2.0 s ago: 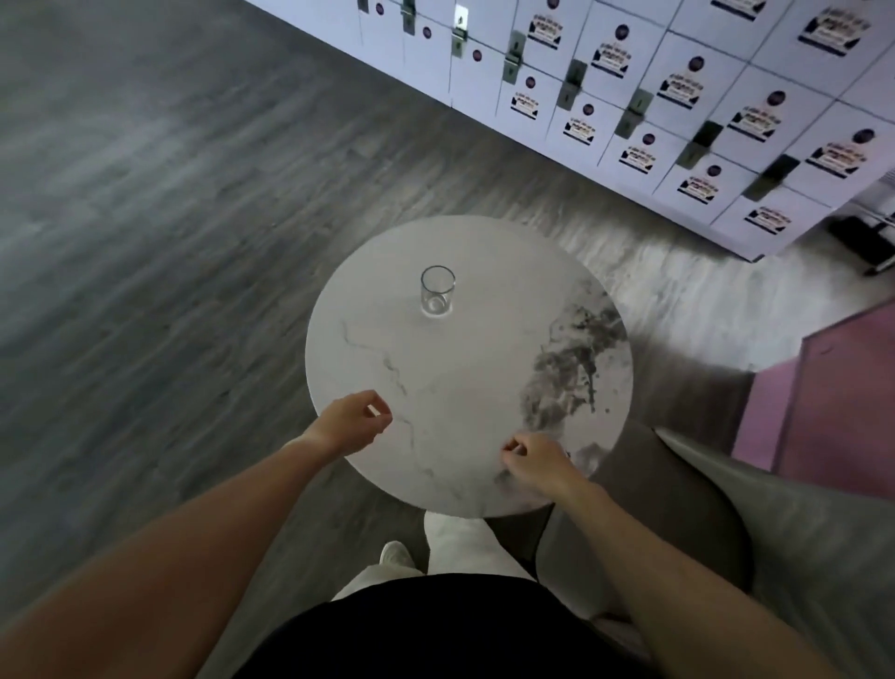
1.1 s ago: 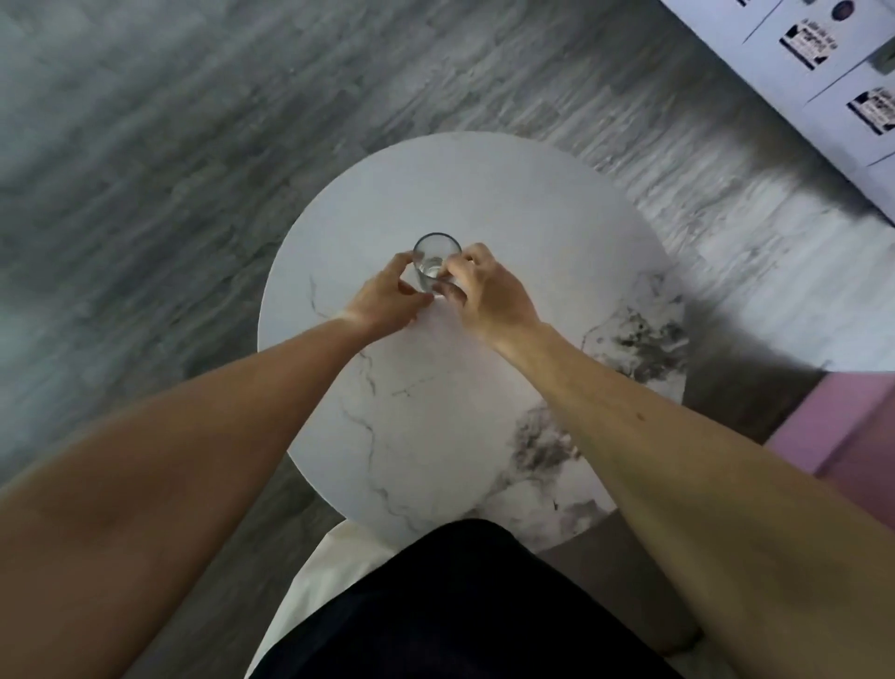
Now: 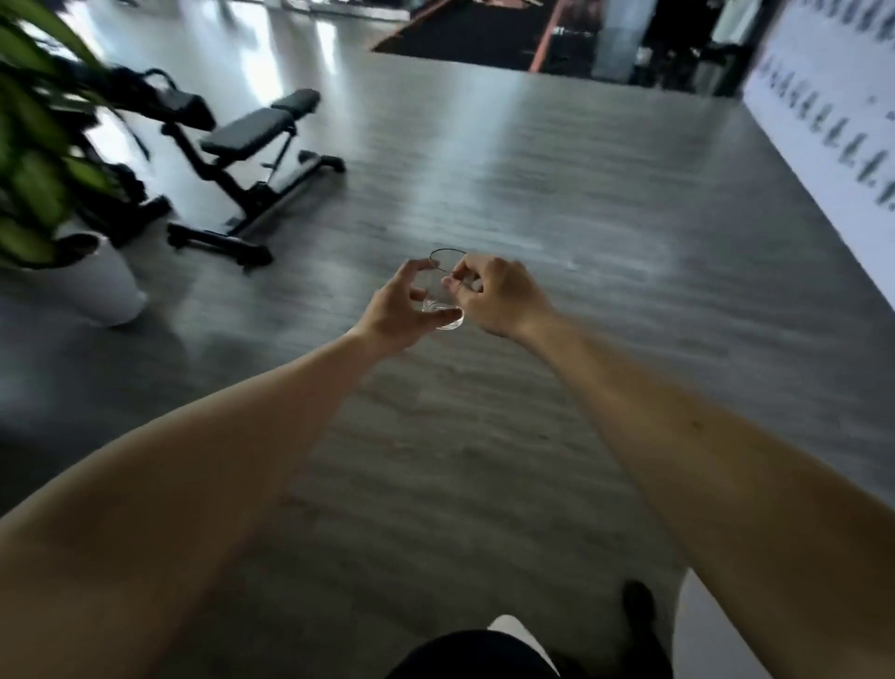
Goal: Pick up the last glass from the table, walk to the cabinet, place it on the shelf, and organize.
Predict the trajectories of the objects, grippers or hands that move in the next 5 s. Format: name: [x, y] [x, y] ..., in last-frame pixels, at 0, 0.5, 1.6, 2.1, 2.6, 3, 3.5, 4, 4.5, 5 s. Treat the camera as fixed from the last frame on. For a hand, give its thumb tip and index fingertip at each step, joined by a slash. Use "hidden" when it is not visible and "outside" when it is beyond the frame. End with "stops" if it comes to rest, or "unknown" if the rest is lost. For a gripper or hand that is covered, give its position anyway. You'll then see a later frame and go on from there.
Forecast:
clear drinking glass: [445, 288] [248, 180] outside outside outside outside hidden hidden hidden hidden
left hand: [463, 315]/[439, 266] [274, 204]/[243, 165] outside outside outside outside unknown
right hand: [446, 283]/[451, 284] [250, 168]/[258, 174] outside outside outside outside unknown

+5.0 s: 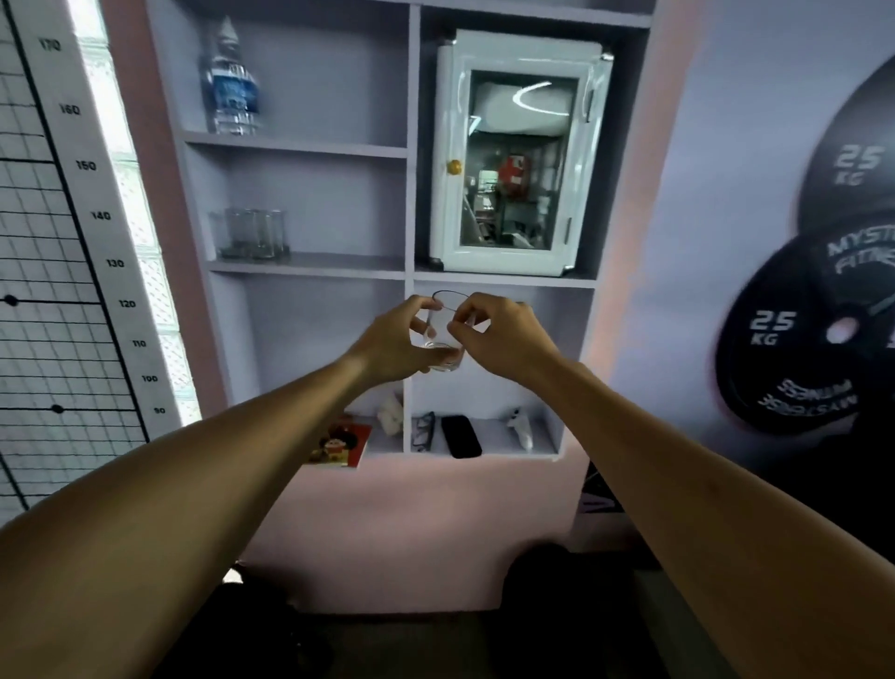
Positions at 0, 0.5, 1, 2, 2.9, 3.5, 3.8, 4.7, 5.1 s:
clear drinking glass: [445, 330] [338, 240] [273, 231] [296, 221] stops
clear drinking glass: hidden [261, 224] [261, 224] [261, 224] [263, 229] [326, 228] [327, 227] [319, 217] [319, 217]
clear drinking glass: hidden [232, 227] [232, 227] [232, 227] [232, 227] [232, 227] [232, 227] [231, 228] [251, 232]
left hand: [462, 351]/[443, 306] [352, 264]/[330, 232] [296, 251]/[275, 225] [305, 242]/[299, 243] [266, 243]/[252, 234] [328, 244]/[322, 245] [331, 247]/[327, 243] [235, 244]/[226, 240] [264, 240]/[242, 232]
right hand: [453, 323]/[454, 325] [343, 241]/[341, 243] [283, 231]/[285, 232] [312, 231]/[315, 213] [270, 225]/[273, 222] [336, 229]/[338, 217] [345, 232]/[342, 219] [240, 229]/[229, 211] [263, 224]/[266, 225]

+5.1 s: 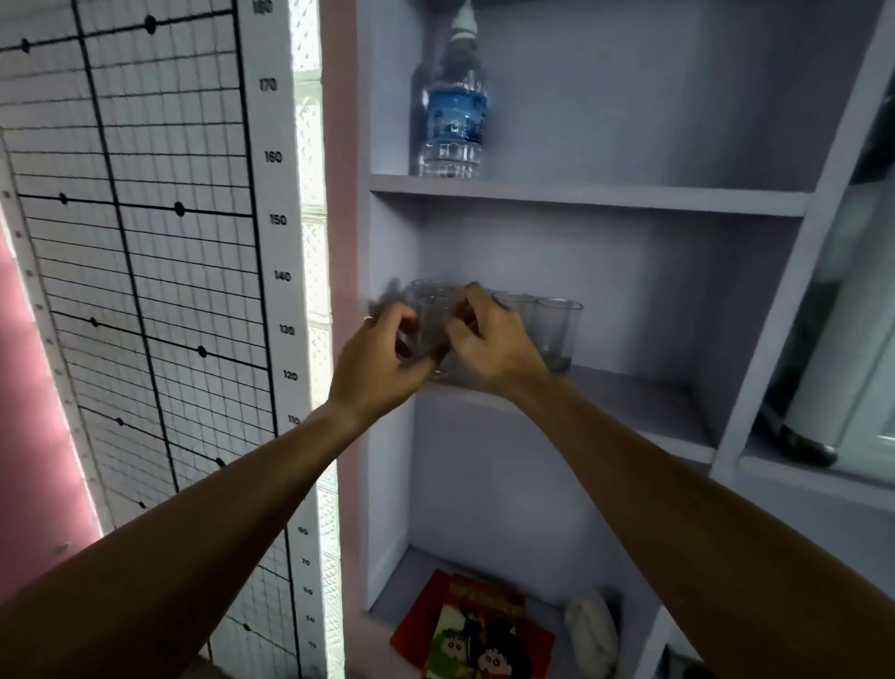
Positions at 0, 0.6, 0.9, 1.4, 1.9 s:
clear drinking glass: [432, 330] [609, 356] [607, 344] [605, 339] [580, 332]
left hand: [450, 347]/[419, 329] [603, 371]/[587, 371] [595, 374]/[595, 354] [571, 360]/[575, 338] [530, 356]/[510, 293]
right hand: [452, 318]/[456, 319] [618, 334]/[624, 341] [617, 331]/[631, 310] [608, 338]/[622, 302] [537, 357]/[560, 295]

